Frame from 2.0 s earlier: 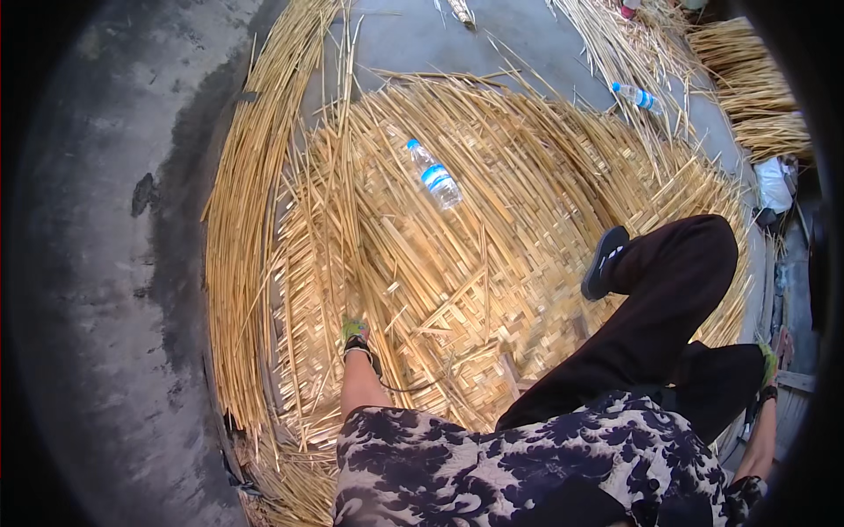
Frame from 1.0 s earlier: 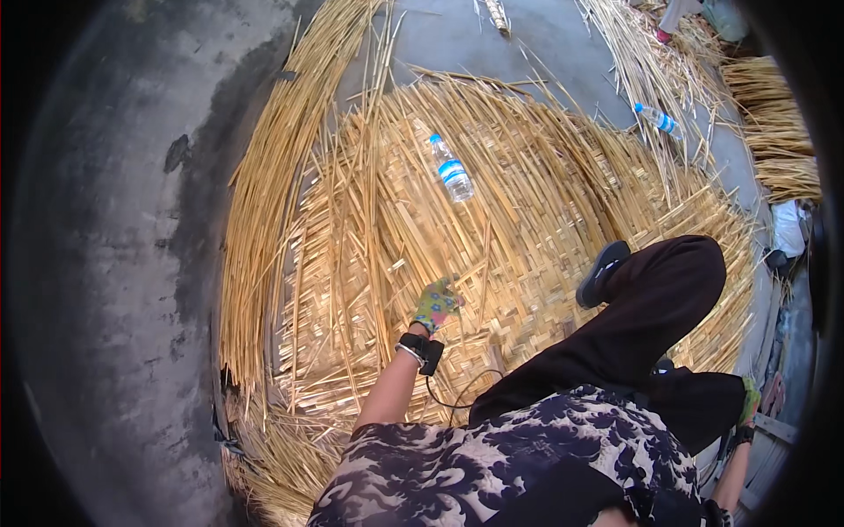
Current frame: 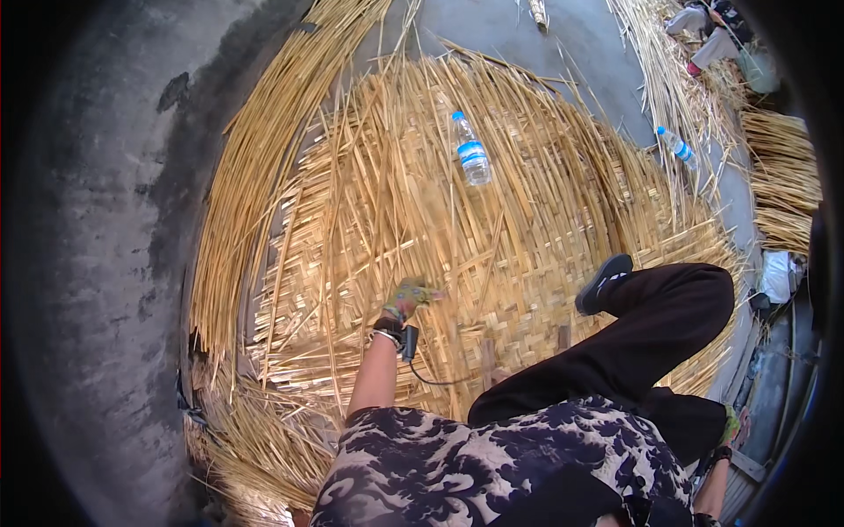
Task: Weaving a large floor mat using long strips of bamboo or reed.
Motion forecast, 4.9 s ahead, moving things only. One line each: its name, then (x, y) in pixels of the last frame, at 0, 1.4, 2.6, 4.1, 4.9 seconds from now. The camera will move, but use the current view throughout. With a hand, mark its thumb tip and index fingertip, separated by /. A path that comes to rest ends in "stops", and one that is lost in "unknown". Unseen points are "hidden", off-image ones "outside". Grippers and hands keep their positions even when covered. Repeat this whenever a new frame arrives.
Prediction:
long flat reed strip: hidden (425, 185) (781, 279) (783, 275) (794, 275)
left hand: (434, 290)/(433, 286) (496, 268)/(499, 268) (754, 320)/(751, 321) (777, 311)/(776, 306) (775, 327)/(774, 321)
right hand: (726, 413)/(723, 405) (721, 407)/(721, 400) (699, 396)/(701, 382) (752, 342)/(747, 334) (751, 347)/(751, 337)

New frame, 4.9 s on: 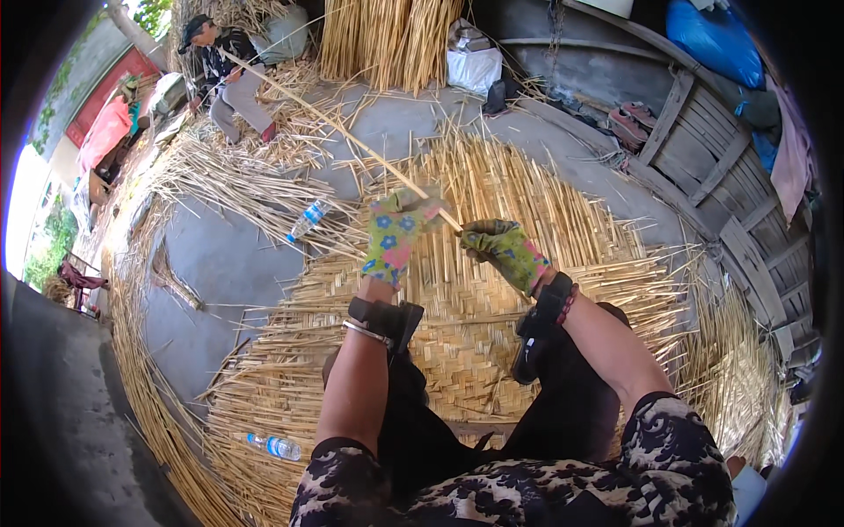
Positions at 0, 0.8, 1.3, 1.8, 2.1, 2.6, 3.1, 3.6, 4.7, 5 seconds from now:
long flat reed strip: (369, 152) (379, 156) (390, 153) (415, 147) (399, 166) (406, 158) (374, 168) (397, 160) (584, 210) (580, 234)
left hand: (437, 204)/(432, 198) (434, 206)/(426, 203) (439, 219)/(437, 211) (443, 217)/(441, 208) (437, 219)/(431, 213) (443, 222)/(433, 215) (409, 193)/(400, 191) (438, 213)/(430, 213) (438, 249)/(437, 235) (446, 254)/(447, 242)
right hand: (473, 238)/(464, 230) (465, 229)/(455, 237) (466, 250)/(456, 241) (467, 247)/(454, 232) (459, 234)/(457, 231) (468, 244)/(456, 231) (460, 268)/(455, 265) (466, 263)/(453, 261) (547, 266)/(543, 267) (544, 274)/(538, 276)

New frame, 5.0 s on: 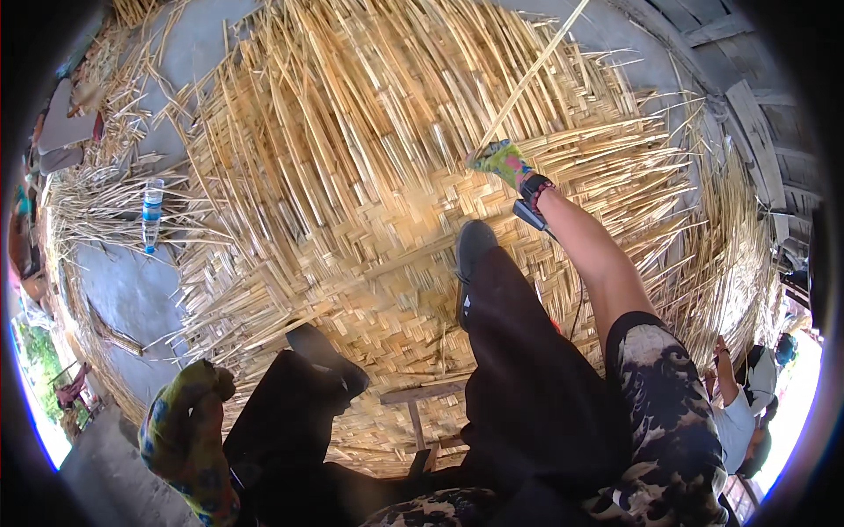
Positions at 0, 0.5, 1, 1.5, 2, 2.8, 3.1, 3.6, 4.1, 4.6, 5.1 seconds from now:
long flat reed strip: (527, 79) (533, 82) (578, 84) hidden hidden hidden hidden hidden hidden hidden hidden
long flat reed strip: (415, 254) (415, 254) (415, 254) (415, 254) (415, 254) (415, 254) (337, 298) (370, 118) (275, 267) (140, 355) (267, 199)
left hand: (212, 398)/(199, 373) (222, 379)/(210, 353) (232, 383)/(215, 367) (230, 382)/(226, 365) (261, 456)/(256, 433) (339, 522)/(335, 481) (418, 453)/(406, 436) (390, 434)/(401, 378) (204, 337)/(214, 270) (94, 387)/(99, 333) (182, 247)/(178, 243)
right hand: (478, 151)/(469, 153) (465, 167)/(464, 165) (468, 170)/(465, 164) (459, 171)/(461, 156) (470, 163)/(475, 142) (436, 229)/(430, 225) (416, 213)/(421, 214) unknown

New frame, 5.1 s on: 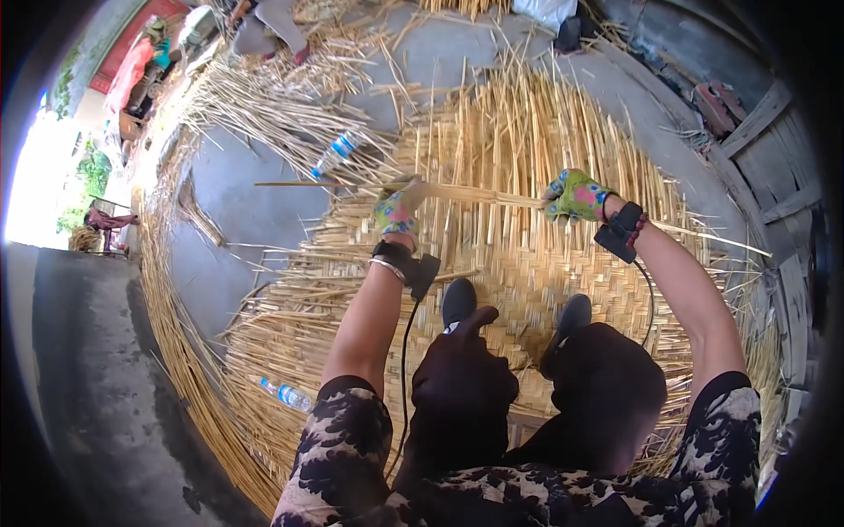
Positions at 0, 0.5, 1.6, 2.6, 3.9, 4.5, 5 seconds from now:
long flat reed strip: (501, 198) (511, 249) (473, 259) hidden hidden (505, 222) (488, 239)
left hand: (417, 183)/(412, 179) (494, 239)/(493, 238) (415, 217)/(421, 217) (491, 217)/(487, 203) (500, 204)/(498, 196) (491, 218)/(497, 215) (447, 240)/(448, 234)
right hand: (547, 211)/(547, 208) (532, 233)/(526, 250) (504, 267)/(504, 269) (557, 213)/(560, 203) (540, 210)/(537, 205) (541, 236)/(540, 237) (548, 239)/(555, 239)

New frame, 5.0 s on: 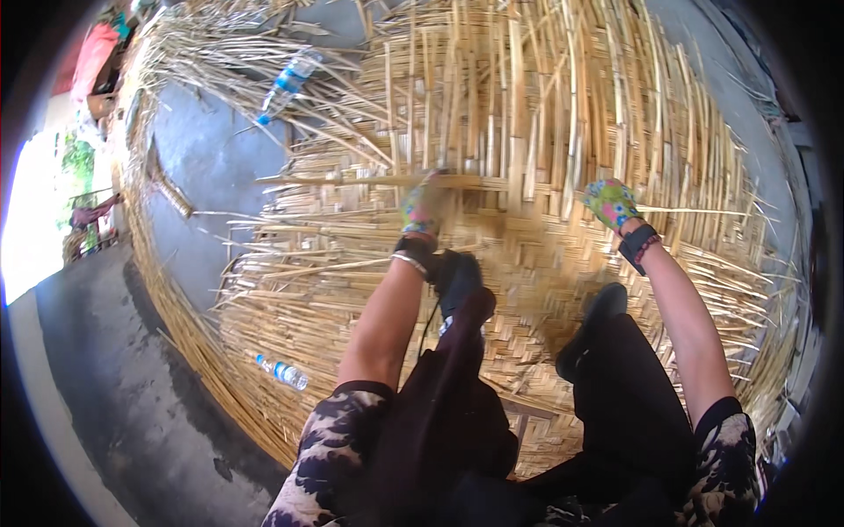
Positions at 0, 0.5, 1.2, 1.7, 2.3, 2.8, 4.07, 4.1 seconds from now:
long flat reed strip: (501, 186) (498, 188) (472, 208) (585, 218) (585, 218) (468, 184) (455, 198) (455, 199)
left hand: (444, 190)/(445, 181) (472, 191)/(471, 179) (400, 202)/(410, 198) (459, 153)/(455, 149) (480, 168)/(480, 167) (437, 175)/(432, 161) (408, 184)/(406, 174) (408, 186)/(406, 175)
right hand: (585, 198)/(593, 199) (577, 199)/(583, 203) (493, 205)/(486, 201) (498, 192)/(505, 187) (507, 186)/(508, 180) (491, 191)/(489, 185) (432, 187)/(434, 180) (431, 189)/(433, 181)

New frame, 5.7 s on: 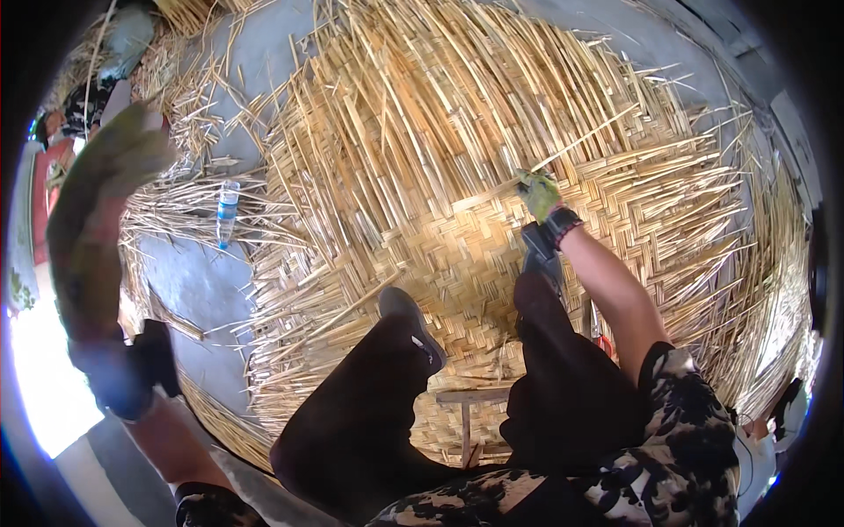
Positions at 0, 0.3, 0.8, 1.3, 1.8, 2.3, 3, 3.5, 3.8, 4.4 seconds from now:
long flat reed strip: (508, 186) (512, 185) hidden hidden hidden hidden hidden (513, 141) (517, 138) (549, 163)
left hand: (137, 193)/(154, 153) (481, 214)/(471, 185) (470, 194)/(457, 201) (454, 184)/(453, 190) (453, 179)/(448, 185) (455, 176)/(451, 178) (446, 187)/(445, 177) (457, 203)/(456, 200) (492, 197)/(469, 192) (489, 195)/(465, 183)
right hand: (521, 180)/(516, 170) (501, 195)/(496, 191) (514, 165)/(513, 150) (519, 165)/(517, 157) (496, 175)/(511, 171) (521, 150)/(519, 154) (517, 147)/(502, 146) (516, 155)/(502, 150) (508, 160)/(498, 155) (527, 161)/(527, 162)

